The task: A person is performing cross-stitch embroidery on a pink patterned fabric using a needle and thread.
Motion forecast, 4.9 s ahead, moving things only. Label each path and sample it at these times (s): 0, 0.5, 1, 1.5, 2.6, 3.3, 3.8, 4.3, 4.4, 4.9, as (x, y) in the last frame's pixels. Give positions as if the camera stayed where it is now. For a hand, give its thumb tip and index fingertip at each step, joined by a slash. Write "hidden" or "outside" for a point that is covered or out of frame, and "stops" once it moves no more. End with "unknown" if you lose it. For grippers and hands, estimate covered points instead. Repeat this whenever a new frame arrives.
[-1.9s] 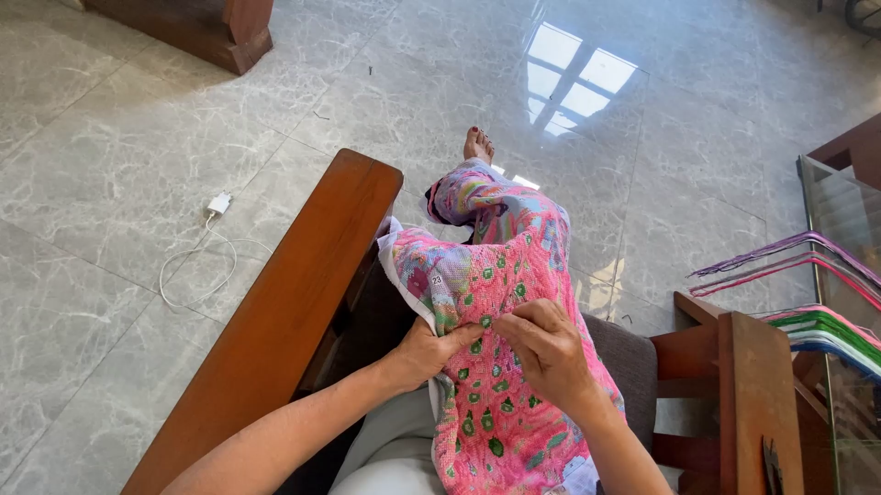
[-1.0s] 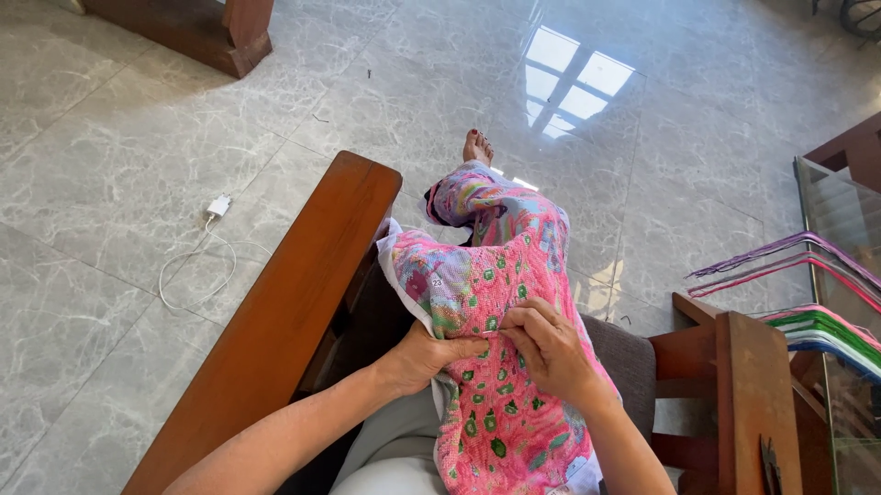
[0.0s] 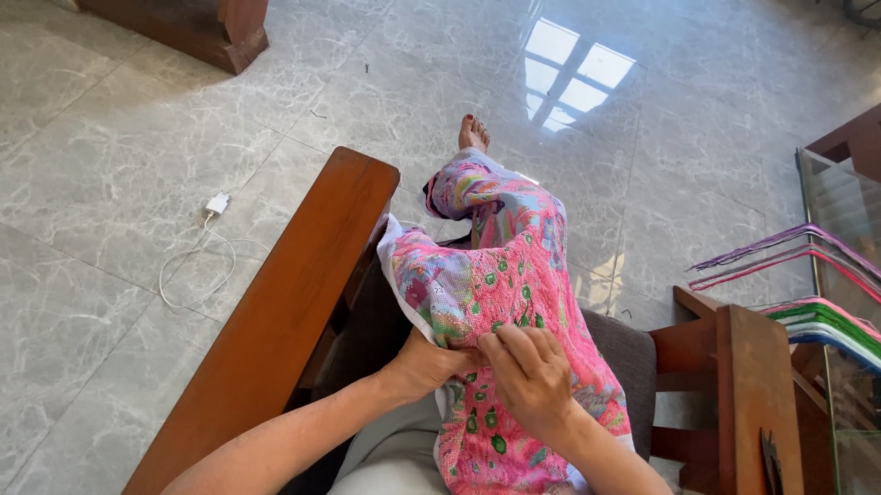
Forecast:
sewing needle with thread: (480, 341) (490, 336) (498, 331) (492, 330) (493, 328) (489, 330) (490, 329) (524, 296) (528, 292) (561, 259)
left hand: (492, 354)/(484, 324) (488, 354)/(487, 328) (486, 349)/(485, 312) (485, 347)/(483, 311) (479, 334)/(477, 297) (487, 331)/(483, 310) (490, 356)/(490, 322) (485, 355)/(481, 314) stops
right hand: (492, 345)/(485, 339) (506, 417)/(508, 418) (515, 347)/(505, 330) (511, 344)/(501, 327) (503, 330)/(493, 325) (496, 332)/(489, 330) (503, 347)/(497, 333) (600, 494)/outside (597, 494)/outside (593, 264)/(594, 259)

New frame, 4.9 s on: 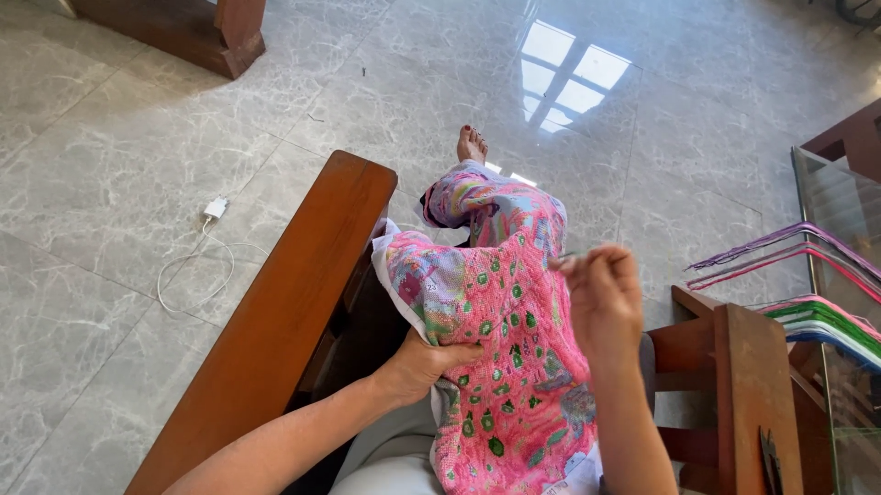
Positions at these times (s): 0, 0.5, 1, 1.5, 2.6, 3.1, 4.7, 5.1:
sewing needle with thread: (560, 258) (490, 335) (491, 336) (492, 328) (490, 329) (490, 331) (516, 346) (493, 336)
left hand: (483, 353)/(481, 316) (482, 346)/(481, 314) (483, 346)/(481, 313) (480, 334)/(483, 309) (482, 335)/(483, 313) (482, 338)/(482, 312) (483, 347)/(480, 312) (484, 347)/(483, 311)
right hand: (592, 263)/(593, 259) (508, 346)/(499, 332) (507, 346)/(499, 332) (504, 338)/(498, 327) (508, 336)/(497, 328) (507, 335)/(495, 331) (530, 364)/(524, 374) (510, 345)/(502, 330)

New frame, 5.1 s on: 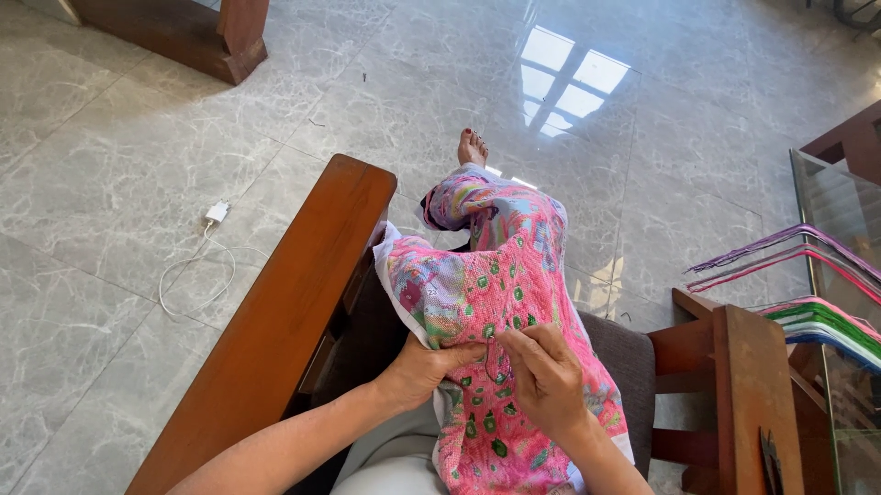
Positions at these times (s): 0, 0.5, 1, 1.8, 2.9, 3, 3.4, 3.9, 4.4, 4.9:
sewing needle with thread: (493, 338) (492, 339) (493, 338) (492, 333) (459, 405) (462, 398) (475, 371) (491, 338) stops
left hand: (484, 349)/(483, 313) (486, 350)/(483, 314) (487, 348)/(486, 321) (483, 337)/(485, 312) (486, 358)/(481, 332) (485, 356)/(481, 318) (482, 355)/(479, 319) (480, 342)/(478, 312) stops
right hand: (510, 347)/(502, 331) (517, 345)/(498, 336) (505, 343)/(500, 333) (505, 331)/(494, 329) (487, 413)/(461, 433) (464, 470)/(475, 479) (551, 352)/(536, 363) (511, 346)/(502, 334) stops

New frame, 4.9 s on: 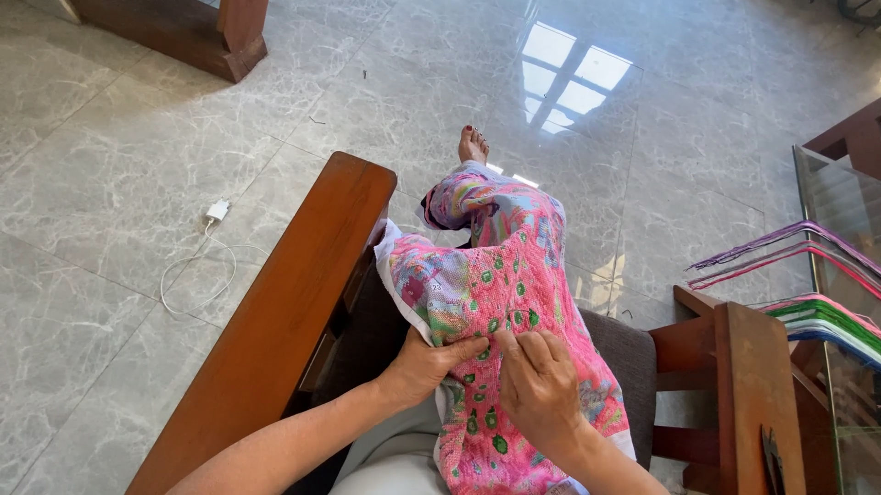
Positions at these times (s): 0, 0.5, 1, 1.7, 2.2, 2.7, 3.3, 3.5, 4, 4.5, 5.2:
sewing needle with thread: (494, 334) (495, 329) (494, 333) (492, 332) (508, 325) (484, 345) (525, 352) (538, 355) (495, 340) (495, 340) (496, 332)
left hand: (485, 343)/(482, 310) (482, 337)/(485, 313) (486, 342)/(492, 319) (498, 333)/(494, 323) (494, 337)/(486, 317) (496, 359)/(491, 330) (487, 358)/(482, 329) (485, 356)/(480, 313) (487, 355)/(485, 321) (486, 354)/(484, 321) (481, 337)/(482, 317)
right hand: (511, 346)/(498, 332) (507, 332)/(501, 326) (514, 332)/(498, 333) (503, 331)/(493, 329) (516, 328)/(513, 327) (499, 347)/(491, 344) (522, 428)/(520, 442) (541, 378)/(541, 405) (506, 349)/(501, 333) (511, 347)/(503, 334) (506, 333)/(499, 328)

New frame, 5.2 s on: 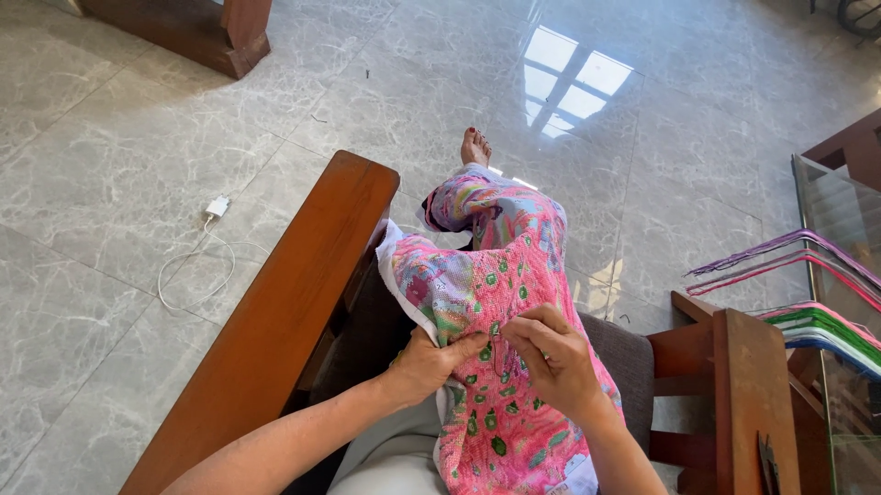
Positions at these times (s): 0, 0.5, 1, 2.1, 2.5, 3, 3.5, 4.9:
sewing needle with thread: (501, 333) (500, 331) (510, 325) (540, 298) (551, 288) (507, 335) (495, 338) (495, 333)
left hand: (485, 338)/(486, 318) (486, 337)/(486, 319) (488, 351)/(486, 320) (486, 352)/(481, 319) (489, 356)/(486, 328) (483, 340)/(481, 306) stops
right hand: (511, 334)/(504, 329) (512, 332)/(502, 326) (518, 330)/(510, 319) (528, 432)/(528, 457) (580, 278)/(582, 268) (522, 347)/(509, 345) (510, 350)/(504, 335) (504, 340)/(500, 328)

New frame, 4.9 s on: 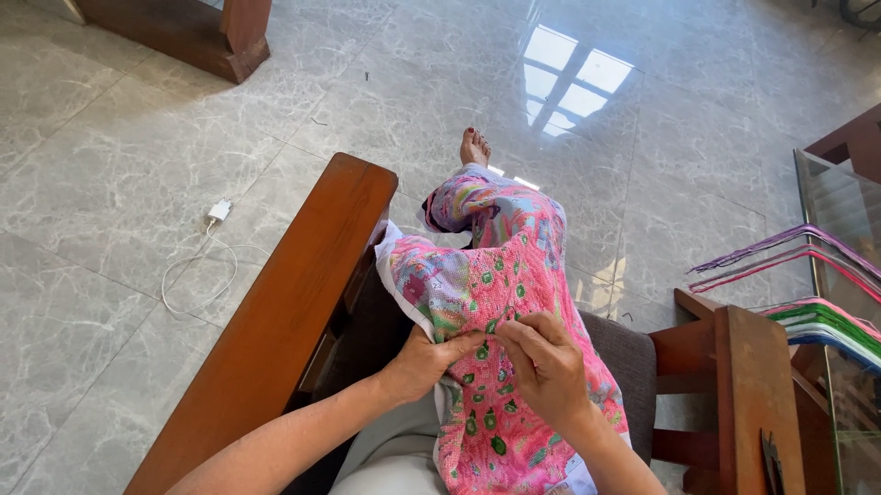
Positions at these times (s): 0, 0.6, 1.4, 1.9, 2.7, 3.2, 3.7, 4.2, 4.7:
sewing needle with thread: (494, 331) (488, 336) (488, 337) (506, 327) (501, 356) (467, 399) (482, 369) (496, 343) (494, 343)
left hand: (481, 336)/(482, 306) (490, 336)/(484, 312) (481, 340)/(484, 322) (485, 348)/(484, 320) (489, 356)/(480, 322) (491, 360)/(480, 323) (487, 357)/(483, 317) stops
right hand: (503, 338)/(499, 326) (493, 333)/(494, 336) (499, 332)/(497, 338) (514, 329)/(514, 335) (520, 383)/(513, 387) (471, 406)/(476, 406) (561, 472)/(568, 463) (508, 352)/(501, 338) (507, 349)/(501, 337)

